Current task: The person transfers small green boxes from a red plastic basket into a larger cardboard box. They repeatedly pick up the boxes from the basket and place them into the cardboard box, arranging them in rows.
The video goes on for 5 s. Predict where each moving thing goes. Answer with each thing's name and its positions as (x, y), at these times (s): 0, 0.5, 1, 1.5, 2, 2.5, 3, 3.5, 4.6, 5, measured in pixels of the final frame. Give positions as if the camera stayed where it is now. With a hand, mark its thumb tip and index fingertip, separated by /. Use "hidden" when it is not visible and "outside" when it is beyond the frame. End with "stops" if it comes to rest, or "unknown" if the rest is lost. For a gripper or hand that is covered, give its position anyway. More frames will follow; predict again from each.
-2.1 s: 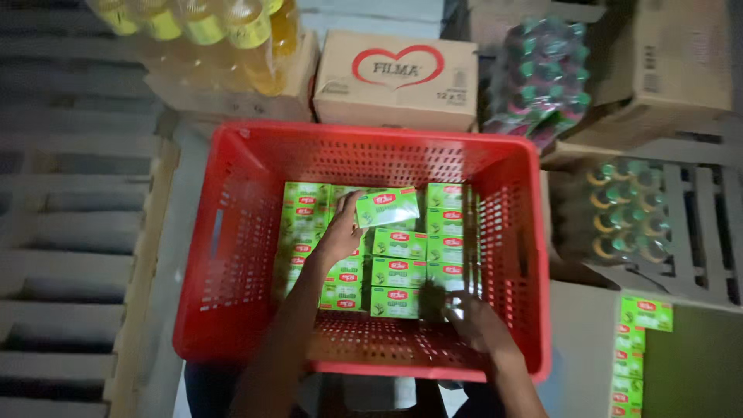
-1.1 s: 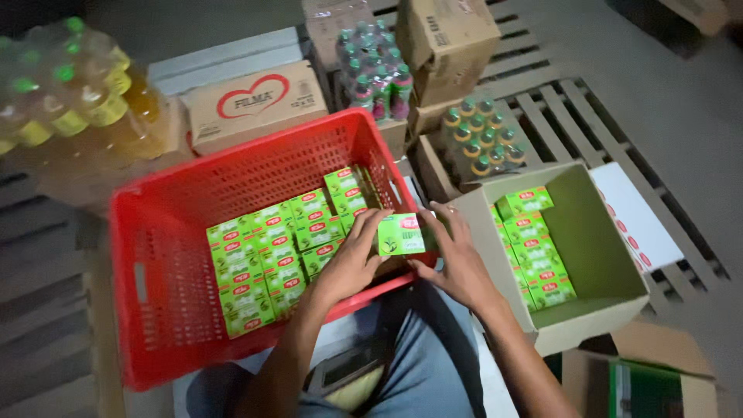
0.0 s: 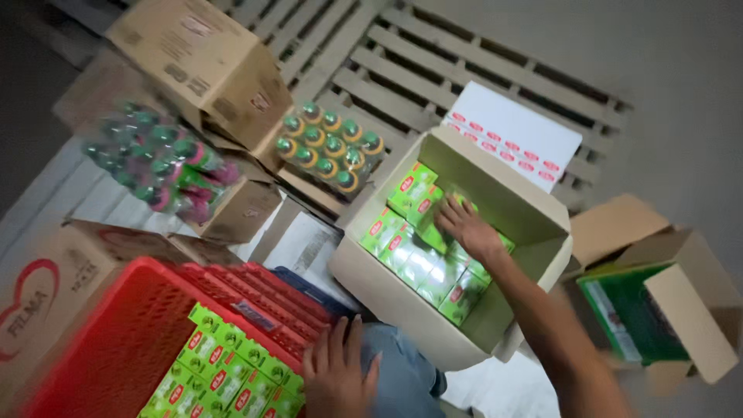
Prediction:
small green tea box: (439, 223) (432, 209) (432, 201) (436, 203) (435, 203) (429, 205) stops
left hand: (379, 358)/(358, 325) (385, 360)/(357, 332) (382, 359)/(357, 334) (383, 364)/(359, 337) (381, 358)/(360, 334) (353, 379)/(328, 351) outside outside (230, 409)/(205, 373) (227, 413)/(197, 387)
right hand: (457, 227)/(431, 213) (448, 215)/(419, 194) (436, 208)/(440, 188) (433, 212)/(455, 204) (436, 208)/(452, 210) (391, 259)/(390, 243) outside outside outside outside

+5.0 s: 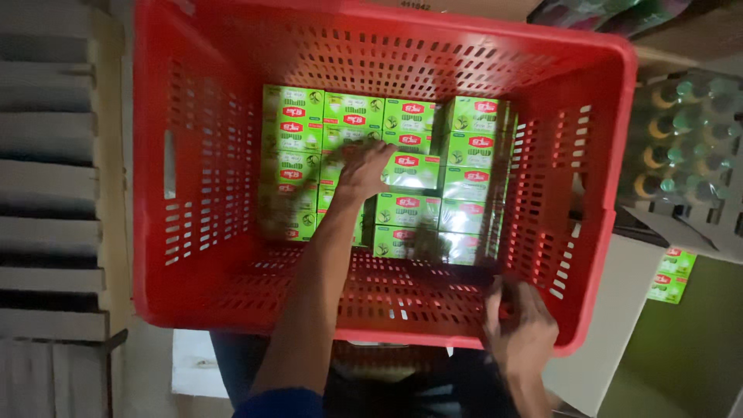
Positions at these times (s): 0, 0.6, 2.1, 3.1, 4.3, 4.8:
small green tea box: (410, 170) (455, 202) (737, 389) (655, 324) (644, 314) (647, 315)
left hand: (390, 196)/(398, 151) (443, 236)/(441, 174) (622, 401)/(674, 378) (534, 372)/(584, 330) (537, 367)/(586, 332) (558, 373)/(606, 344)
right hand: (500, 288)/(500, 296) (525, 301)/(524, 292) (679, 412)/outside (638, 337)/(649, 307) (633, 317)/(629, 325) (635, 318)/(622, 331)

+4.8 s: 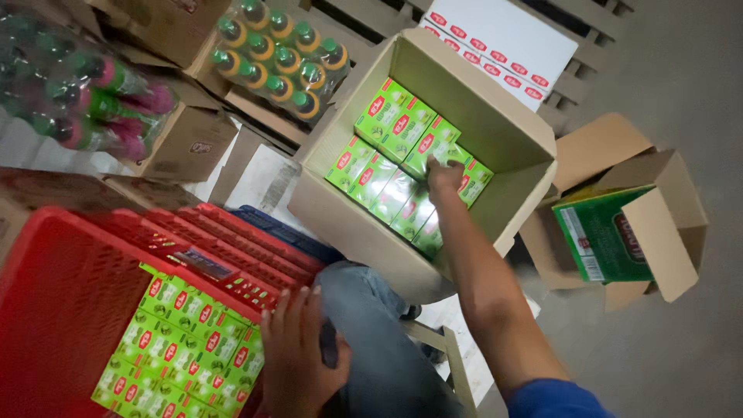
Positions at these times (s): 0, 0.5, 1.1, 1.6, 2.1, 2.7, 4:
small green tea box: hidden hidden (222, 346) (222, 346) (223, 339) (228, 323) (187, 408)
left hand: (339, 344)/(319, 296) (306, 360)/(284, 329) outside (195, 395)/(177, 374) (215, 370)/(208, 337) (236, 358)/(201, 336) outside
right hand: (432, 158)/(450, 167) (362, 179)/(357, 167) (221, 392)/(202, 388) (228, 368)/(229, 355) (230, 354)/(227, 344) (224, 358)/(227, 346) (302, 306)/(291, 298)

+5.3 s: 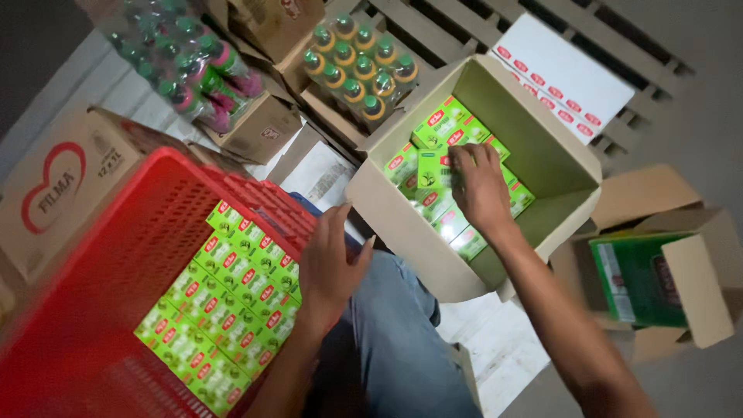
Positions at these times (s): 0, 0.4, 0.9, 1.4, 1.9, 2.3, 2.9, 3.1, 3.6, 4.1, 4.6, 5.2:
small green tea box: (447, 170) (410, 174) (404, 171) (403, 162) stops
small green tea box: (267, 329) (267, 329) (267, 329) (267, 329) (267, 329) (267, 329) (267, 329) (267, 329) (267, 329) (265, 329) (273, 321) (239, 331)
left hand: (372, 245)/(351, 207) (371, 239)/(354, 208) (361, 241)/(354, 220) (356, 243)/(355, 228) (355, 241)/(355, 227) (355, 241)/(357, 229) (312, 280)/(290, 257) (262, 325)/(243, 300) (257, 358)/(246, 327) (256, 325)/(244, 337) (274, 344)/(249, 319) (243, 366)/(228, 332)
right hand: (456, 186)/(451, 158) (425, 176)/(398, 157) (424, 192)/(392, 162) (404, 179)/(398, 159) (417, 194)/(399, 171) (431, 197)/(395, 169) (372, 229)/(361, 220) (293, 288)/(283, 280) (266, 314)/(264, 307) (273, 306)/(274, 302) (285, 298)/(290, 300) (284, 299)/(295, 298)

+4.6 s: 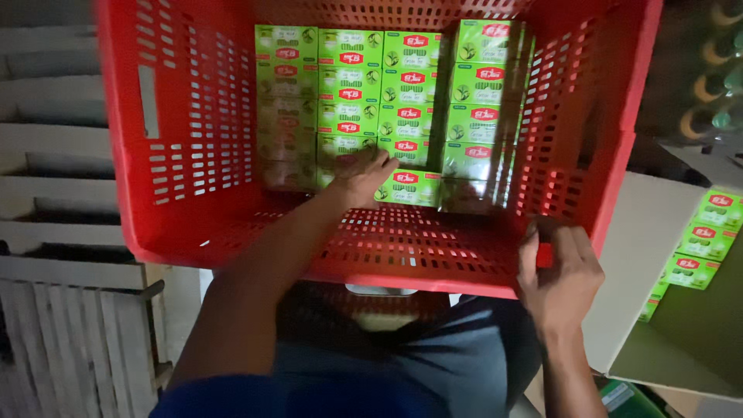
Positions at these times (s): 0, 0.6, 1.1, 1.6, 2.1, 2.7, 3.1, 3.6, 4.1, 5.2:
small green tea box: (407, 187) (410, 180) (464, 204) (699, 323) (695, 332) outside (655, 253) (635, 235) (665, 241) (638, 228)
left hand: (382, 201)/(398, 164) (380, 211)/(397, 168) (423, 246)/(440, 181) (609, 342)/(707, 294) (643, 345)/(714, 316) (653, 305)/(734, 283) (662, 299)/(734, 279) (649, 287)/(696, 261) (655, 287)/(695, 262) (642, 285)/(666, 267)
right hand: (534, 234)/(532, 239) (532, 234)/(533, 240) (560, 239)/(555, 235) outside (644, 351)/(738, 329) (708, 316)/outside (648, 261)/(660, 242) (620, 251)/(651, 214) (704, 240)/(671, 225) (622, 233)/(622, 247)

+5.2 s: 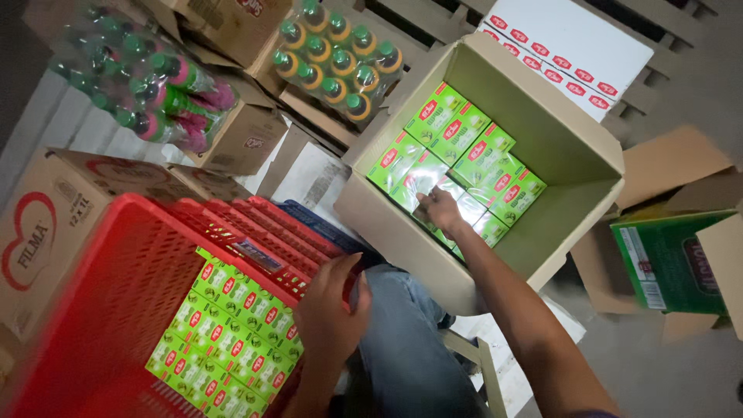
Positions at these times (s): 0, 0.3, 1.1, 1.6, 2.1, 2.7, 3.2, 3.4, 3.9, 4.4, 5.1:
small green tea box: (212, 243) (212, 243) (212, 243) (212, 243) (212, 243) (212, 243) (211, 239) (208, 242) (198, 247) (175, 285) (279, 387)
left hand: (364, 285)/(358, 261) (360, 285)/(358, 266) (332, 414)/(284, 401) outside/(253, 413) (244, 337)/(243, 318) (211, 245)/(209, 247) (221, 236)/(201, 255) (205, 241)/(194, 253) (204, 249)/(188, 244) (174, 305)/(164, 288) (243, 390)/(244, 363)
right hand: (415, 195)/(428, 201) (414, 199)/(428, 221) (275, 333)/(257, 327) (288, 333)/(265, 327) (287, 325)/(269, 317) (291, 326)/(278, 317) (290, 318)/(287, 303) (290, 319)/(289, 311) (297, 318)/(299, 304) (296, 318)/(291, 309) outside/(330, 325)

